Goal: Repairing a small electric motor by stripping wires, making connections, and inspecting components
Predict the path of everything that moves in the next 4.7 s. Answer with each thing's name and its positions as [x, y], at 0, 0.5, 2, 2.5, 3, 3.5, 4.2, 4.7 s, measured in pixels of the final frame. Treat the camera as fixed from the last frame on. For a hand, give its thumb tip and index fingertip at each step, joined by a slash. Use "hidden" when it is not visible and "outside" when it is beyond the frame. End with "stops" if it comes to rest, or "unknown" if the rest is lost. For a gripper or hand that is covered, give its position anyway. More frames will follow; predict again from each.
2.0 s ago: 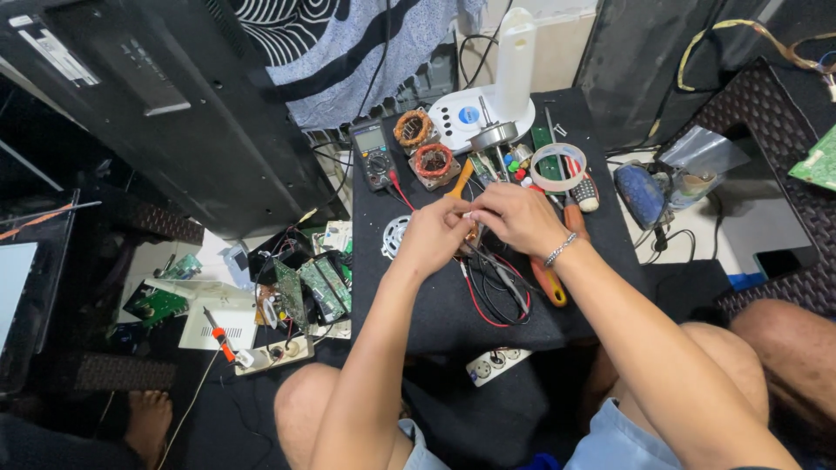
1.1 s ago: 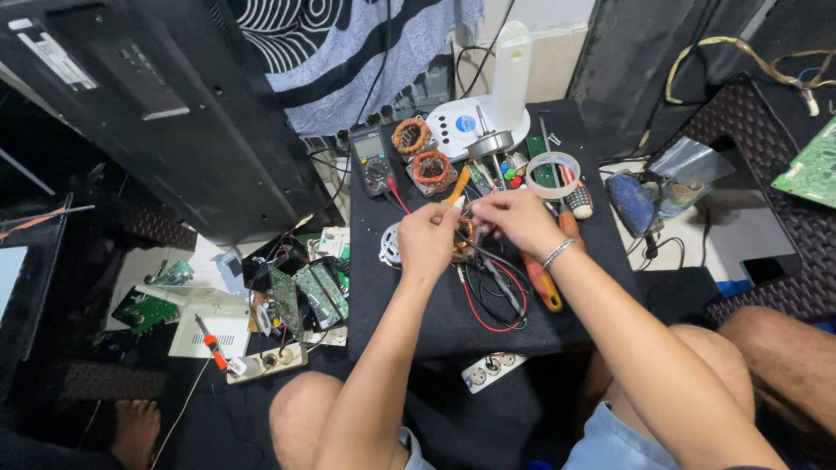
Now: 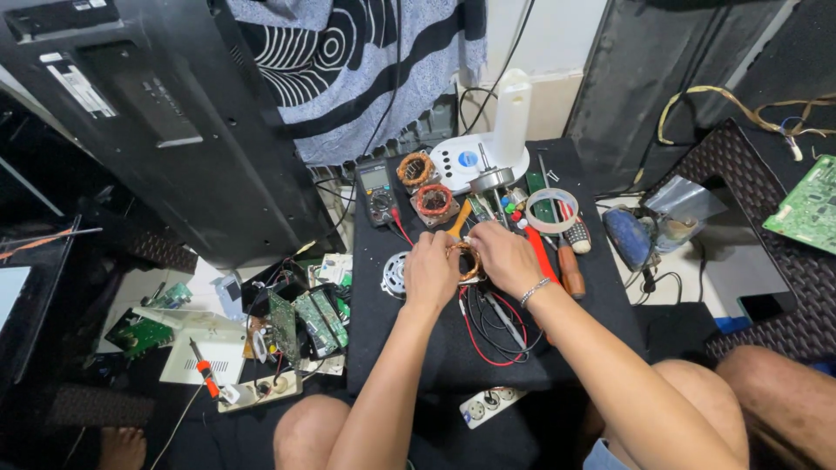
motor stator with copper windings and lead wires: [464, 261] [464, 266] [467, 271] [469, 271] [475, 279] stops
left hand: [458, 253]/[451, 247] [460, 252]/[458, 242] [458, 253]/[456, 249] [464, 252]/[460, 251] [469, 260]/[464, 260] [467, 262]/[461, 265] [473, 245]/[473, 243] [464, 233]/[467, 232]
right hand: [474, 241]/[473, 239] [465, 245]/[465, 244] [515, 287]/[517, 285] [518, 216]/[522, 212] [490, 257]/[493, 255] [499, 249]/[497, 246] [485, 246]/[482, 240] [489, 238]/[485, 232]

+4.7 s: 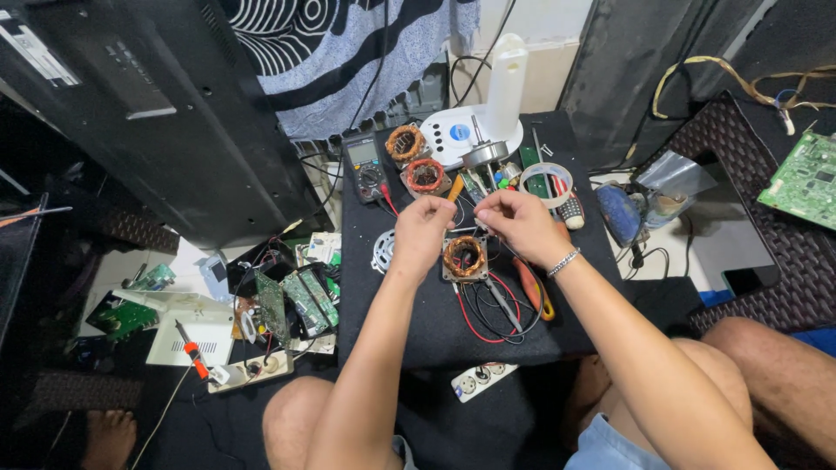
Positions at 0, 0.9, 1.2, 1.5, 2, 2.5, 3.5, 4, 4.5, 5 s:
left hand: [455, 209]/[458, 208] [450, 212]/[455, 220] [461, 238]/[465, 231] [458, 229]/[459, 221] [461, 234]/[465, 231] [458, 238]/[460, 237] [461, 246]/[465, 242] [454, 228]/[460, 222] [452, 232]/[455, 223] [451, 233]/[453, 225]
right hand: [481, 214]/[477, 208] [510, 200]/[509, 198] [499, 240]/[503, 243] [497, 244]/[501, 252] [487, 251]/[493, 254] [479, 257]/[482, 261] [493, 215]/[494, 217] [485, 208]/[486, 204] [472, 214]/[476, 213] [478, 218]/[482, 222]

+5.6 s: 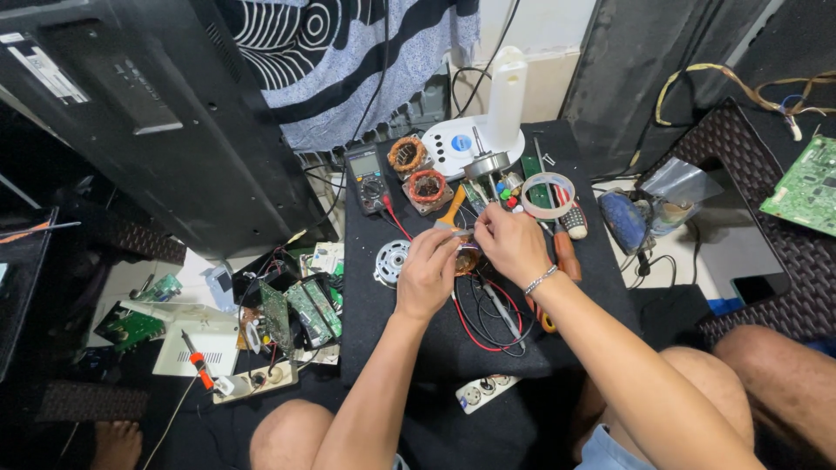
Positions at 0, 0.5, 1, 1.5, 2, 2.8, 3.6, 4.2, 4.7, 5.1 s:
right hand: [481, 226]/[486, 228] [483, 236]/[489, 236] [482, 240]/[488, 239] [475, 234]/[478, 238] [475, 230]/[473, 228] [477, 229]/[466, 224] [464, 255]/[472, 248] [461, 244]/[463, 241] [457, 241]/[461, 238] [460, 247]/[468, 241]

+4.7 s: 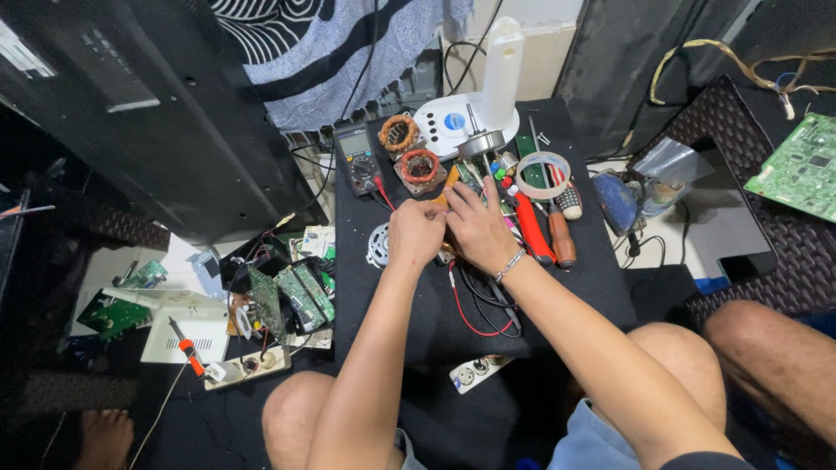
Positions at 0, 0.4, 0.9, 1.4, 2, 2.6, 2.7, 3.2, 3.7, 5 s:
motor stator with copper windings and lead wires: [448, 242] [448, 242] [451, 242] [454, 240] [461, 241] [465, 240] stops
left hand: [442, 217]/[445, 213] [443, 218]/[447, 213] [445, 220]/[447, 214] [443, 219]/[448, 214] [458, 225]/[458, 217] [460, 226]/[462, 221] [461, 226]/[461, 222] [461, 228]/[462, 223] [473, 231]/[474, 226] [465, 228]/[465, 223]
right hand: [447, 217]/[451, 214] [450, 223]/[458, 217] [443, 215]/[457, 211] [455, 212]/[463, 216] [463, 212]/[470, 214] [485, 211]/[468, 209] [484, 212]/[469, 211] [467, 220]/[476, 219] [477, 224]/[488, 231] [476, 223]/[472, 218]

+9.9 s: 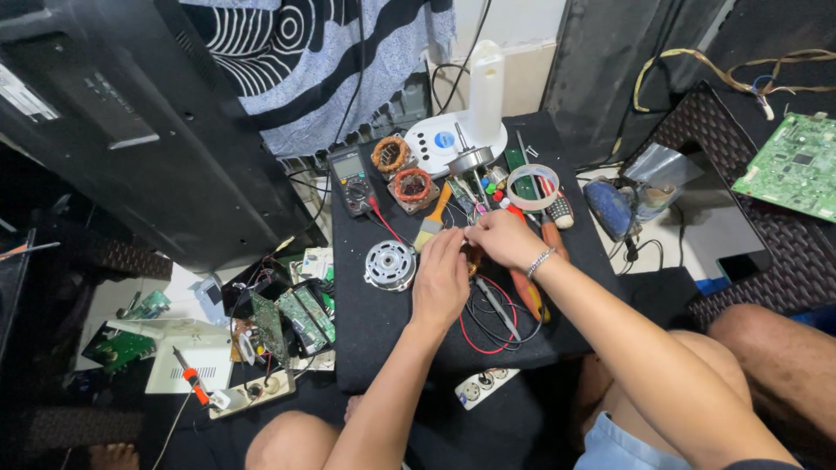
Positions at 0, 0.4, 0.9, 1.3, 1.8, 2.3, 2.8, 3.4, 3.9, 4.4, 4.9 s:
motor stator with copper windings and lead wires: [472, 257] [471, 256] [470, 257] [470, 256] [471, 256] [468, 255] [467, 255] [458, 259] [451, 257] stops
left hand: [462, 254]/[463, 230] [461, 254]/[460, 229] [460, 255]/[460, 229] [461, 254]/[458, 229] [464, 258]/[460, 230] [462, 260]/[462, 230] [463, 256]/[454, 227] [447, 248]/[451, 242] [436, 248]/[442, 237] [435, 242]/[436, 235] [444, 242]/[453, 239]
right hand: [468, 236]/[475, 248] [473, 237]/[478, 233] [469, 237]/[472, 237] [468, 233]/[475, 234] [467, 240]/[471, 236] [464, 235]/[476, 235] [476, 234]/[479, 239] [466, 260]/[471, 264] [465, 255]/[460, 251] [457, 252]/[454, 250] [456, 247]/[450, 249]

